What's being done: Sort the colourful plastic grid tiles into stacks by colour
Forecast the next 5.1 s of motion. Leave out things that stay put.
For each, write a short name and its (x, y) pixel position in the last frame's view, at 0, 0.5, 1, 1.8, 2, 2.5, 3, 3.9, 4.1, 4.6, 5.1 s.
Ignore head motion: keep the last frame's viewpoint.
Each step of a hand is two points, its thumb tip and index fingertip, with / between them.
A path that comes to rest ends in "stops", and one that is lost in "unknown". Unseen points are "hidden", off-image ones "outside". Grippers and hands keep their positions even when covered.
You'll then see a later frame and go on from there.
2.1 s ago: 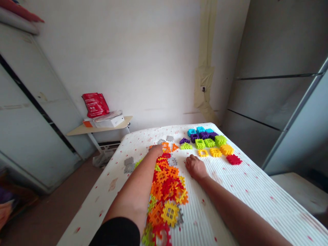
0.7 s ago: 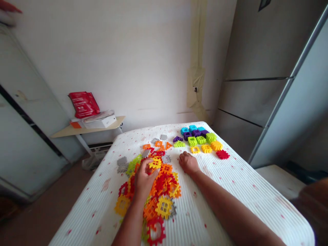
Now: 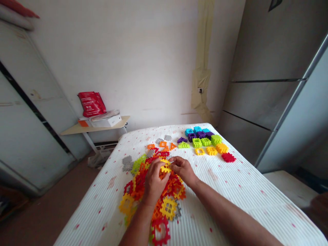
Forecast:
yellow window grid tile: (166, 166) (169, 170) (171, 167) (211, 148) stops
left hand: (166, 171)/(166, 165) (164, 171)/(166, 168) (165, 170)/(165, 168) (163, 170)/(164, 168) (164, 170)/(164, 168) (163, 170)/(164, 168) (139, 164)/(138, 162) (159, 155)/(158, 154) (159, 155)/(157, 153) (157, 156)/(156, 155) (148, 157)/(149, 157)
right hand: (170, 166)/(170, 162) (172, 167)/(171, 165) (170, 173)/(169, 162) (210, 151)/(213, 150) (210, 151)/(213, 151) (209, 151)/(212, 151) (196, 152)/(195, 153) (189, 160)/(187, 161) stops

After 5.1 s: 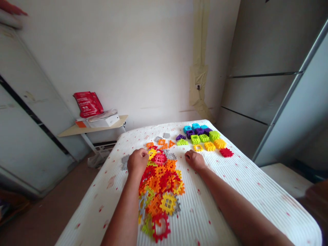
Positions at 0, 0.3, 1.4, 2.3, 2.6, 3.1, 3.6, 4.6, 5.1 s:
yellow grid tile: (152, 154) (150, 155) (169, 163) (208, 143) stops
left hand: (146, 155)/(148, 155) (145, 159)/(146, 159) (163, 167)/(166, 167) (162, 165)/(165, 163) (162, 165)/(165, 163) (162, 165)/(165, 163) (152, 161)/(156, 160) (153, 149)/(148, 147) (151, 147)/(148, 146)
right hand: (187, 156)/(186, 158) (187, 156)/(186, 158) (170, 172)/(169, 162) (208, 146)/(211, 143) (208, 147)/(211, 145) (208, 147)/(211, 145) (197, 147)/(196, 145) (186, 155)/(185, 157) (186, 156)/(185, 158)

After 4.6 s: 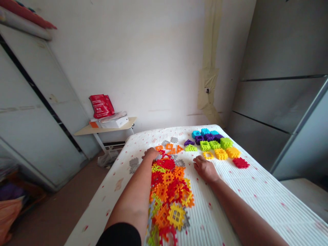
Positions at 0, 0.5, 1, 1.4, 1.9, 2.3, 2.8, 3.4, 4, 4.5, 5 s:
yellow open frame tile: hidden hidden (153, 153) (153, 157) (154, 163) (160, 171) (168, 169) (170, 169) (206, 154) stops
red open frame tile: (161, 153) (161, 153) (156, 149) (149, 155) stops
left hand: (160, 153)/(156, 151) (158, 151)/(155, 149) (153, 147)/(150, 147) (148, 152)/(149, 151) (153, 157)/(155, 154) (157, 168)/(156, 162) (166, 171)/(164, 164) (168, 171)/(165, 164) (162, 169)/(159, 163) (162, 170)/(161, 164) (162, 169)/(162, 165)
right hand: (196, 163)/(194, 164) (196, 163)/(194, 165) (196, 163)/(194, 165) (195, 164)/(194, 166) (195, 163)/(194, 166) (188, 166)/(186, 164) (172, 179)/(172, 168) (172, 180)/(172, 168) (205, 156)/(208, 154) (206, 157)/(211, 155) (206, 156)/(211, 155)

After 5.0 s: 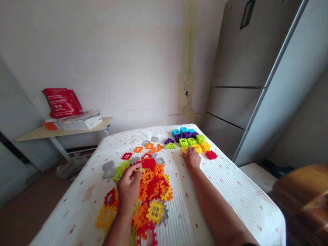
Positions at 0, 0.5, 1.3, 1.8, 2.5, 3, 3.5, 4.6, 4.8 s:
pile of mixed colour tiles: (141, 191) (141, 191) (135, 193) (131, 187) (134, 189) stops
yellow cut-out tile: hidden hidden hidden (167, 177) (172, 176) (169, 181) (183, 167) (176, 172) (173, 172)
orange square frame tile: hidden hidden hidden hidden hidden hidden (177, 175) (179, 183) (172, 186)
left hand: (141, 169)/(140, 165) (113, 180)/(113, 175) (132, 234)/(124, 199) (118, 204)/(111, 184) (92, 204)/(87, 194) (96, 202)/(91, 192) stops
right hand: (184, 152)/(188, 151) (177, 155)/(179, 155) outside/(139, 207) (141, 217)/(135, 189) (176, 177)/(173, 173) (168, 186)/(165, 178) (181, 166)/(178, 162) (185, 178)/(185, 183) (180, 178)/(178, 181)

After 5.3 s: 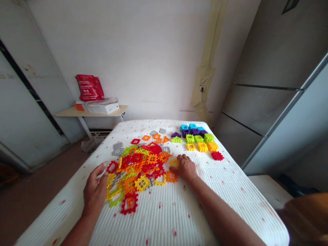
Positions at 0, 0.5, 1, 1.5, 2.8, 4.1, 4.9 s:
yellow cut-out tile: (174, 164) (186, 159) (185, 159) (202, 143) stops
orange square frame tile: (172, 176) (172, 176) (172, 176) (172, 176) (172, 176) (181, 167) (177, 167)
left hand: (106, 172)/(102, 164) (106, 172)/(102, 166) (105, 172)/(101, 166) (107, 172)/(102, 166) (105, 172)/(102, 165) (106, 172)/(102, 166) (113, 177)/(116, 172)
right hand: (172, 168)/(177, 161) (191, 163)/(186, 152) (183, 162)/(188, 158) (202, 146)/(205, 143) (188, 150)/(186, 147) (182, 174)/(177, 164) (178, 172)/(174, 164)

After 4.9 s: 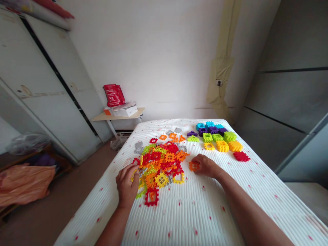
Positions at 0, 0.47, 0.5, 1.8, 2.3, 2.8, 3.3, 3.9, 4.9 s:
red window grid tile: hidden hidden hidden (168, 152) (182, 161) (181, 160) (224, 156) (226, 157) (228, 157)
left hand: (137, 172)/(139, 168) (149, 164)/(152, 161) (151, 163)/(153, 160) (169, 153)/(166, 147) (178, 161)/(172, 151) (179, 162)/(174, 154) (176, 161)/(172, 153) (175, 161)/(172, 153) (169, 149)/(170, 147)
right hand: (196, 172)/(192, 163) (194, 160)/(192, 160) (195, 158)/(193, 160) (195, 157)/(194, 160) (181, 166)/(183, 157) (182, 168)/(182, 159) (223, 159)/(227, 160) (227, 160)/(230, 160) (203, 162)/(203, 165)

